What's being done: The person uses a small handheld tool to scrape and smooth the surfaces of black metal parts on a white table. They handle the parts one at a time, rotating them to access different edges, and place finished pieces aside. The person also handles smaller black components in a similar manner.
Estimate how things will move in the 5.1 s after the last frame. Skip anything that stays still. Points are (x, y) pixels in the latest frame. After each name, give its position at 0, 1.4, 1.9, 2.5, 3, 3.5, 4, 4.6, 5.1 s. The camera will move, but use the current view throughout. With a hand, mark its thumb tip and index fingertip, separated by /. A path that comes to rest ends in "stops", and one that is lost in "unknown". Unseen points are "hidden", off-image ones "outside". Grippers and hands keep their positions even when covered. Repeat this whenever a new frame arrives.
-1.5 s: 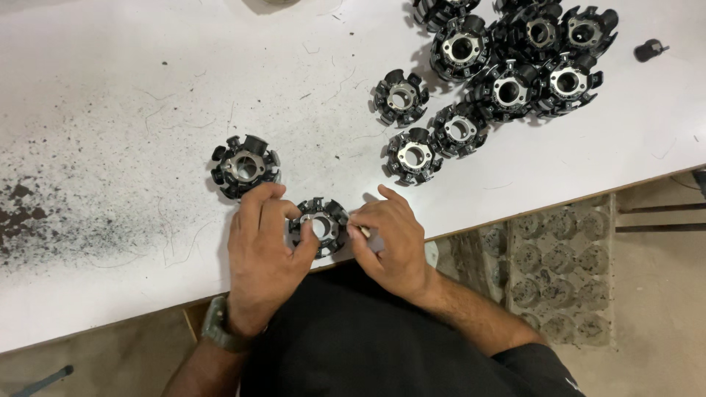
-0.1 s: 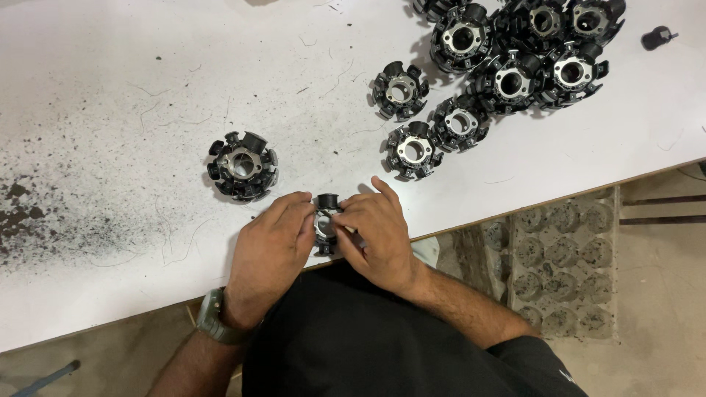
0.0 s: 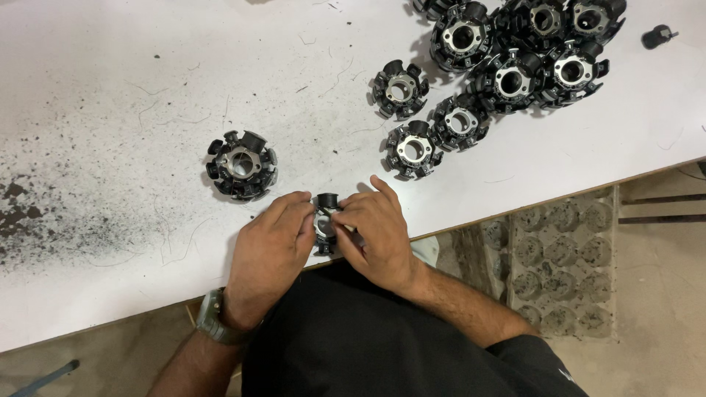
small scraper blade with cream handle: (346, 227) (375, 182) (355, 225) (345, 227) (346, 226) (340, 225) (348, 214) (350, 215) (343, 222)
black stator core with metal hub: (324, 225) (347, 122) stops
black stator core with metal hub: (243, 163) (280, 195) (321, 221) (317, 220) (320, 219) (317, 220) (317, 218) (322, 221) (323, 224)
left hand: (311, 218)/(310, 208) (307, 227)/(263, 142) (324, 228)/(316, 208) (321, 226)/(319, 218) (320, 219)/(314, 213) (314, 218)/(307, 211) (316, 214)/(303, 197) (317, 225)/(315, 210) (309, 216)/(306, 206)
right hand: (333, 227)/(335, 216) (376, 187)/(381, 176) (347, 229)/(352, 217) (339, 229)/(340, 216) (338, 229)/(339, 216) (336, 229)/(334, 215) (342, 218)/(344, 207) (344, 216)/(345, 207) (333, 225)/(334, 213)

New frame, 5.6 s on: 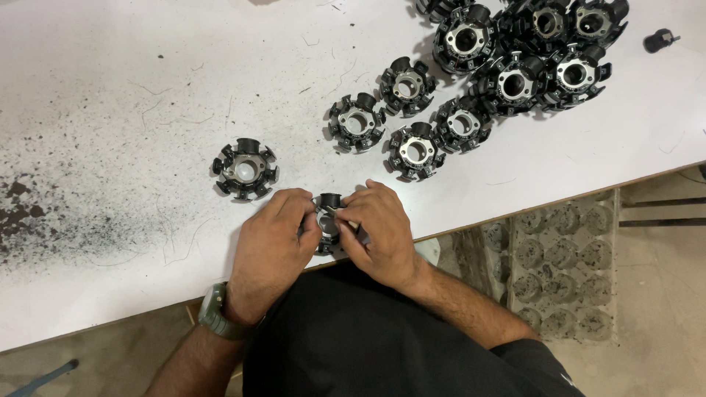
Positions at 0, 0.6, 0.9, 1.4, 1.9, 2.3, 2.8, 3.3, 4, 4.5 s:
small scraper blade with cream handle: (347, 222) (338, 225) (335, 222) (363, 198) (331, 225) (333, 223) (329, 221) (331, 220) (329, 224) (336, 223)
black stator core with metal hub: (327, 224) (326, 227) (328, 228) (360, 168) stops
black stator core with metal hub: (245, 169) (245, 169) (245, 169) (280, 199) (303, 216) stops
left hand: (313, 217)/(309, 208) (308, 224)/(304, 216) (308, 226)/(305, 216) (297, 226)/(268, 151) (306, 221)/(300, 206) (308, 221)/(301, 213) (306, 220)/(301, 210) (307, 216)/(301, 211) (303, 227)/(299, 217) (307, 218)/(300, 217)
right hand: (338, 224)/(340, 213) (333, 230)/(333, 219) (338, 229)/(335, 222) (355, 199)/(354, 189) (324, 227)/(324, 216) (325, 224)/(326, 211) (322, 224)/(322, 211) (323, 222)/(324, 211) (322, 227)/(321, 216) (326, 225)/(329, 215)

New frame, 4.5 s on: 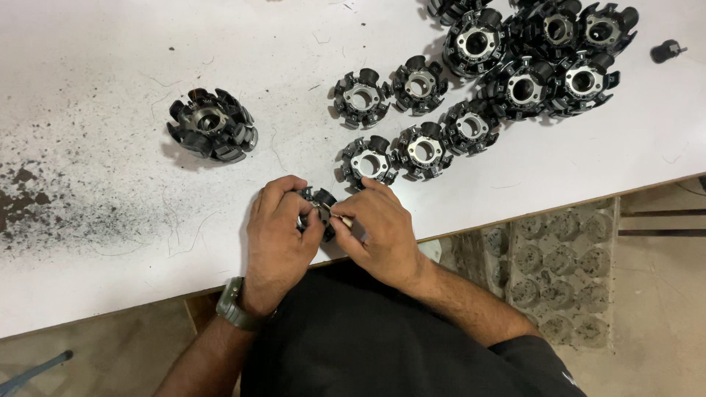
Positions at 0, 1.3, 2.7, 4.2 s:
small scraper blade with cream handle: (343, 219) (345, 218) (335, 222) (399, 218)
black stator core with metal hub: (312, 214) (311, 216) (315, 218) (384, 159)
left hand: (313, 214)/(307, 212) (310, 214)/(298, 200) (299, 224)/(296, 213) (399, 191)/(387, 119)
right hand: (333, 222)/(336, 211) (335, 219)/(338, 210) (328, 227)/(327, 212) (414, 183)/(425, 159)

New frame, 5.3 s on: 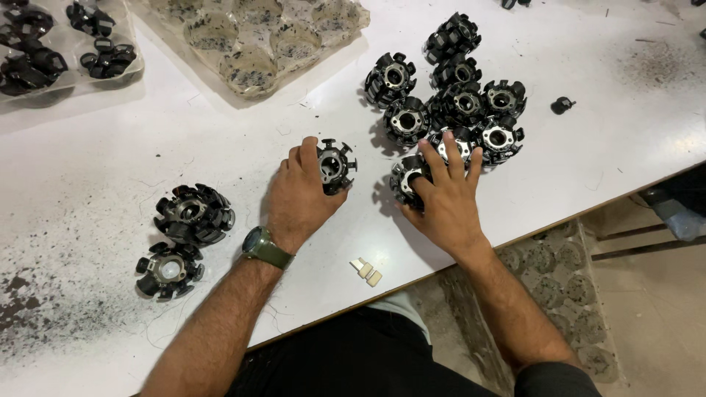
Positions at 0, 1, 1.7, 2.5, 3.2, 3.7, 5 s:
small scraper blade with cream handle: (366, 271) (366, 271) (339, 269) (324, 275) (356, 250) (344, 268) (340, 280)
black stator core with metal hub: (329, 167) (411, 121) stops
black stator core with metal hub: (417, 181) (502, 134) stops
black stator core with metal hub: (170, 270) (170, 270) (170, 270) (229, 293) (311, 274) (314, 278) (316, 279)
left hand: (345, 192)/(311, 140) (419, 167)/(399, 108) (168, 296)/(121, 249) (248, 338)/(196, 265) (320, 287)/(319, 266) (316, 280)/(312, 270) (318, 277)/(314, 273)
right hand: (402, 208)/(417, 197) (444, 178)/(464, 160) (336, 280)/(337, 266) (321, 285)/(332, 281) (360, 259)/(363, 248) (345, 275)/(347, 264) (335, 285)/(335, 274)

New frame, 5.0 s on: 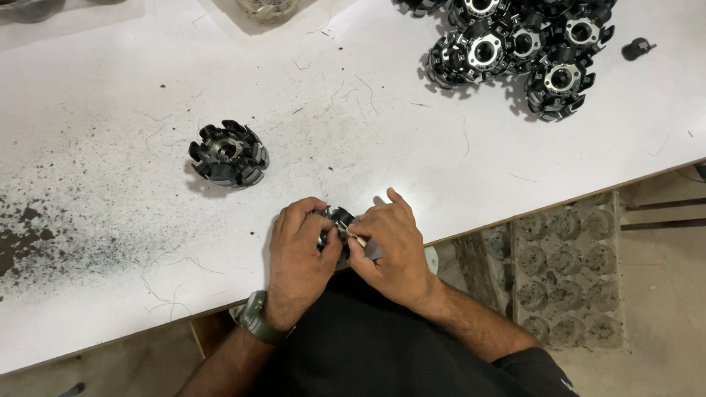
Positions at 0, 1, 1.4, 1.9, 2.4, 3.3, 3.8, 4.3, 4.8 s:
small scraper blade with cream handle: (356, 237) (357, 239) (355, 240) (369, 229) (361, 228) (355, 242) (374, 199) (384, 173) (385, 212)
black stator core with metal hub: (331, 233) (333, 233) (332, 234) (331, 234) (333, 234) (337, 237) (358, 199) (391, 111) (391, 111)
black stator core with metal hub: (227, 150) (227, 150) (227, 150) (227, 150) (227, 150) (227, 150) (227, 150) (242, 167) (318, 234)
left hand: (333, 231)/(328, 227) (332, 232)/(327, 229) (332, 233)/(328, 230) (321, 232)/(312, 208) (325, 242)/(326, 225) (323, 234)/(319, 230) (278, 213)/(240, 179) (254, 218)/(215, 118) (344, 254)/(312, 191)
right hand: (351, 241)/(352, 230) (349, 242)/(351, 233) (347, 242)/(347, 233) (363, 230)/(367, 221) (354, 230)/(358, 222) (346, 241)/(347, 233) (368, 200)/(367, 188) (385, 180)/(390, 168) (386, 218)/(391, 203)

